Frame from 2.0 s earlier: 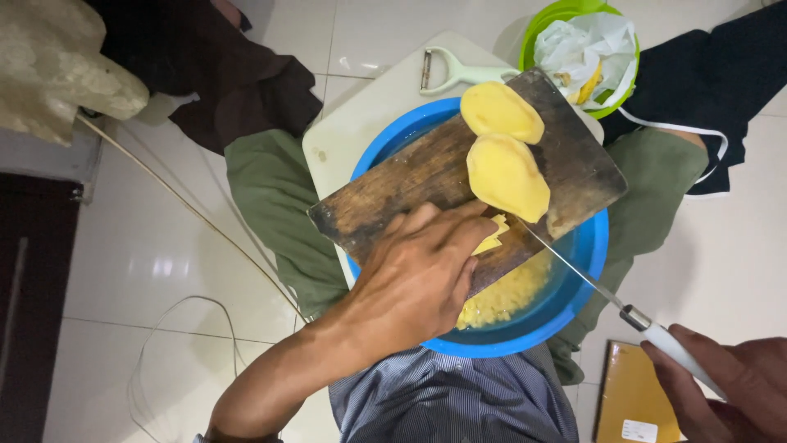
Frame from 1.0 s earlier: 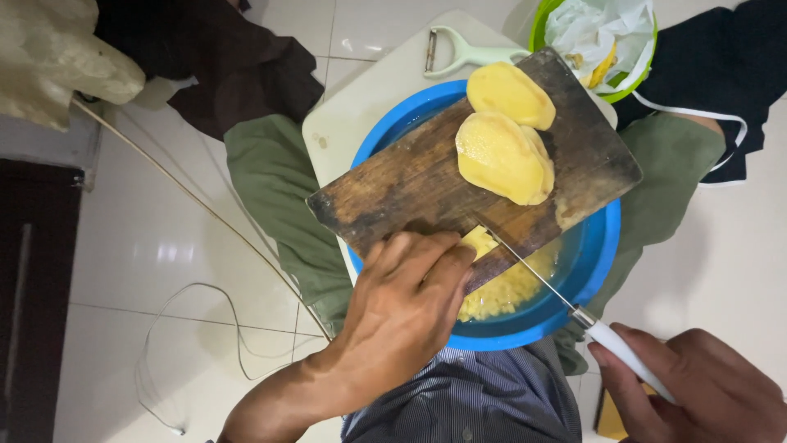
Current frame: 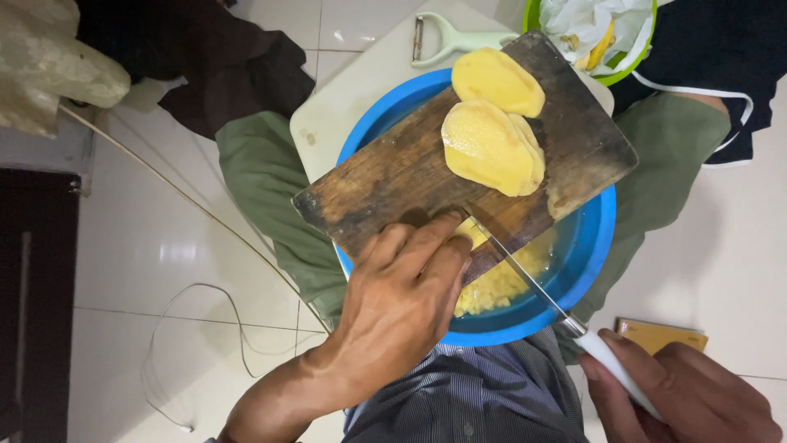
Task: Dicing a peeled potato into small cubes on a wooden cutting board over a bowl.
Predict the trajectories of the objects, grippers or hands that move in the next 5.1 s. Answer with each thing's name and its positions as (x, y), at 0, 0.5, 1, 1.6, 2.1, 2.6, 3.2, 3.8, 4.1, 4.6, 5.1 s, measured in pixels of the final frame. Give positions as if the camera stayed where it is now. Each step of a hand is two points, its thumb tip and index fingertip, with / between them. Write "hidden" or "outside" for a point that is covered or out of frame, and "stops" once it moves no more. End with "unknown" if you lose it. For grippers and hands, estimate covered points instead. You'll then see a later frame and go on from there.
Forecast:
white-handled knife: (568, 322) (550, 314) (558, 322) (541, 300) (548, 321) (553, 315) (527, 298) (539, 317) (534, 301) (537, 316) (543, 321)
bunch of thin potato strips: (470, 234) (472, 235) (470, 235) (469, 236) (467, 239) (466, 238) (463, 237) (460, 242) (462, 238) (457, 241) (452, 243)
right hand: (601, 377)/(608, 339) (576, 361)/(585, 327) (584, 366)/(593, 334) (560, 338)/(572, 311) (573, 365)/(580, 328) (576, 360)/(586, 321) (555, 338)/(562, 309) (566, 357)/(571, 324) (554, 336)/(566, 313) (565, 362)/(568, 330) (568, 364)/(575, 330)

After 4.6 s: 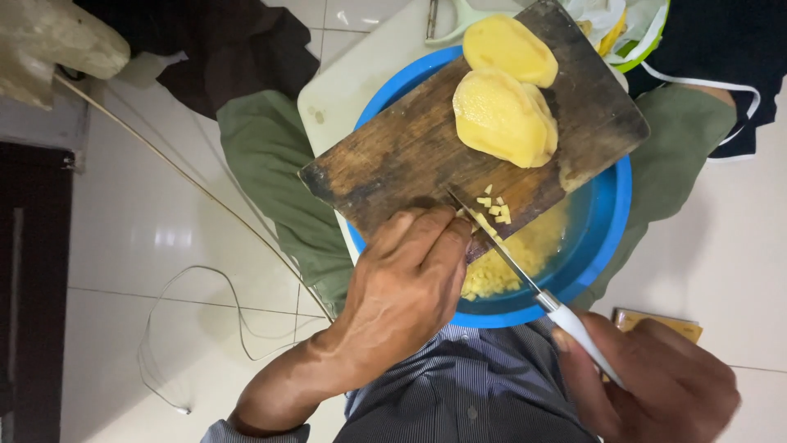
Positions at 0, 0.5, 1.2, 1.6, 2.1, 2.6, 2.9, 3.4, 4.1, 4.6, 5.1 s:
white-handled knife: (545, 299) (551, 303) (554, 300) (550, 298) (523, 284) (535, 303) (538, 302) (529, 294) (531, 301) (530, 286) (528, 305)
bunch of thin potato strips: (469, 219) (464, 220) (465, 228) (462, 226) (460, 226) (456, 229) (458, 226) (457, 228) (457, 233) (449, 231) (447, 231)
left hand: (459, 248)/(465, 216) (459, 248)/(463, 225) (456, 253)/(460, 224) (450, 259)/(456, 234) (453, 256)/(453, 233) (453, 256)/(452, 238) (454, 256)/(453, 237) (455, 258)/(452, 234) (451, 259)/(453, 233) (445, 262)/(444, 245) (447, 259)/(443, 244)
right hand: (572, 344)/(575, 312) (574, 346)/(583, 312) (579, 340)/(588, 314) (572, 338)/(580, 309) (546, 313)/(557, 293) (555, 336)/(564, 311) (558, 336)/(568, 312) (552, 328)/(560, 304) (550, 332)/(561, 312) (552, 320)/(564, 295) (546, 336)/(551, 318)

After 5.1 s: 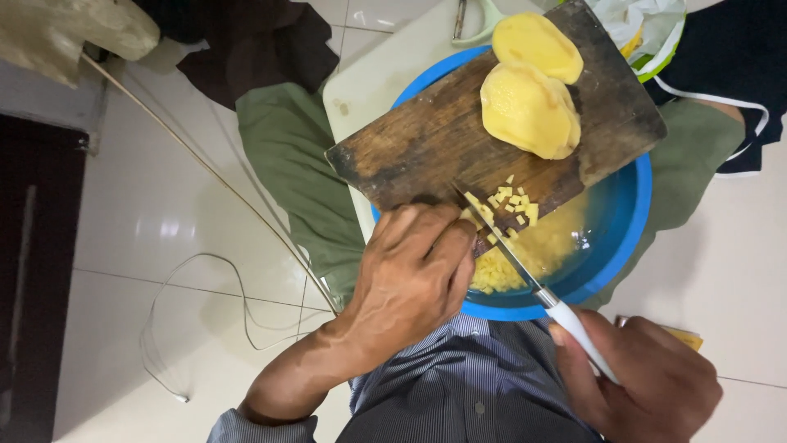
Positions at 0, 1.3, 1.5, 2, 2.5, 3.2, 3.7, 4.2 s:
white-handled knife: (545, 297) (533, 288) (529, 287) (526, 286) (529, 287) (531, 286) (541, 299) (555, 293)
right hand: (561, 328)/(568, 309) (556, 321)/(564, 298) (554, 323)/(560, 293) (551, 325)/(557, 295) (556, 323)/(561, 300) (557, 319)/(563, 298) (560, 334)/(567, 312) (568, 328)/(578, 306)

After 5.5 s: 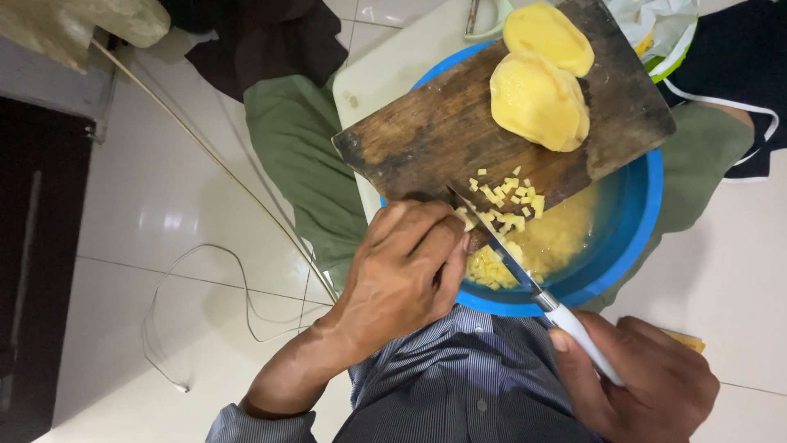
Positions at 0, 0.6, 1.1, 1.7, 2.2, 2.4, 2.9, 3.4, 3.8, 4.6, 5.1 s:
bunch of thin potato strips: (466, 219) (462, 220) (462, 220) (459, 220) (462, 221) (459, 226) (454, 223) (455, 222) (452, 221) (460, 221) (450, 222)
left hand: (464, 237)/(462, 229) (459, 242)/(461, 228) (458, 239)/(458, 225) (458, 238)/(458, 227) (462, 240)/(460, 223) (464, 243)/(457, 218) (452, 244)/(452, 233) (455, 245)/(455, 234) (451, 242)/(449, 234) stops
right hand: (561, 335)/(569, 312) (564, 326)/(572, 298) (556, 336)/(564, 312) (564, 343)/(565, 312) (549, 337)/(553, 313) (554, 334)/(559, 309) (565, 337)/(572, 311) (551, 340)/(558, 318) (561, 345)/(564, 324) stops

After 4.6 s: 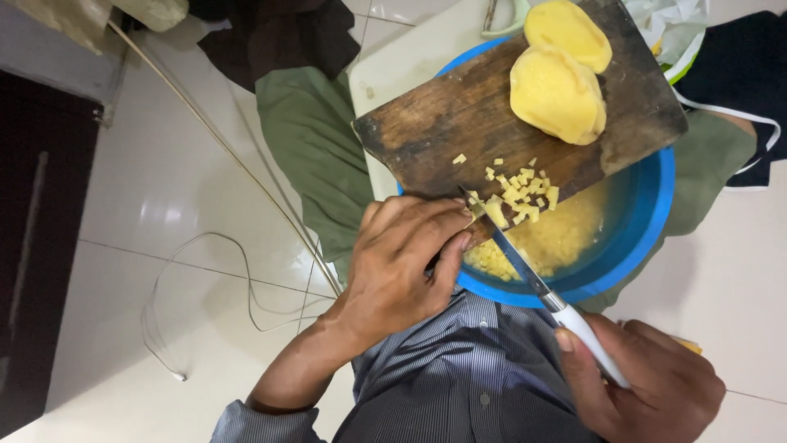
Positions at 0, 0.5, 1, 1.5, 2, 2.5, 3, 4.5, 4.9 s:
white-handled knife: (551, 300) (551, 301) (551, 304) (558, 305) (536, 293) (561, 283) (549, 300) (581, 303) (581, 301)
bunch of thin potato strips: (475, 212) (465, 213) (465, 213) (464, 210) (463, 209) (465, 218) (461, 213) (451, 209) (448, 206)
left hand: (463, 234)/(466, 214) (463, 233)/(464, 222) (463, 232)/(466, 221) (463, 228)/(465, 217) (463, 228)/(462, 221) (461, 229)/(461, 213) (462, 237)/(456, 215) (445, 231)/(445, 218) (448, 231)/(449, 213)
right hand: (567, 335)/(574, 312) (565, 333)/(574, 313) (567, 338)/(578, 321) (575, 341)/(580, 314) (556, 326)/(566, 299) (574, 317)/(585, 304) (561, 330)/(572, 312) (601, 342)/(610, 326) (601, 340)/(609, 321)

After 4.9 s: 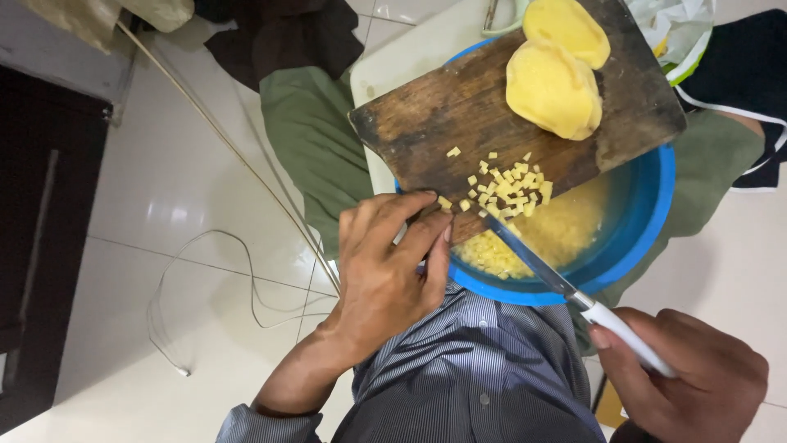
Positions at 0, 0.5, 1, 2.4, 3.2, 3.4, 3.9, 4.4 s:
white-handled knife: (579, 300) (577, 307) (556, 304) (616, 234) (584, 220) (578, 206) (697, 257) (669, 243)
left hand: (445, 230)/(446, 211) (450, 231)/(450, 212) (448, 233)/(451, 211) (525, 295)/(554, 255) (521, 262)/(572, 199) (516, 275)/(583, 212) (543, 248)/(567, 225) (479, 222)/(491, 200)
right hand: (599, 340)/(607, 321) (598, 346)/(606, 323) (579, 342)/(585, 318) (653, 261)/(652, 228) (638, 238)/(636, 209) (629, 223)/(633, 196) (742, 299)/(757, 252) (711, 283)/(718, 241)

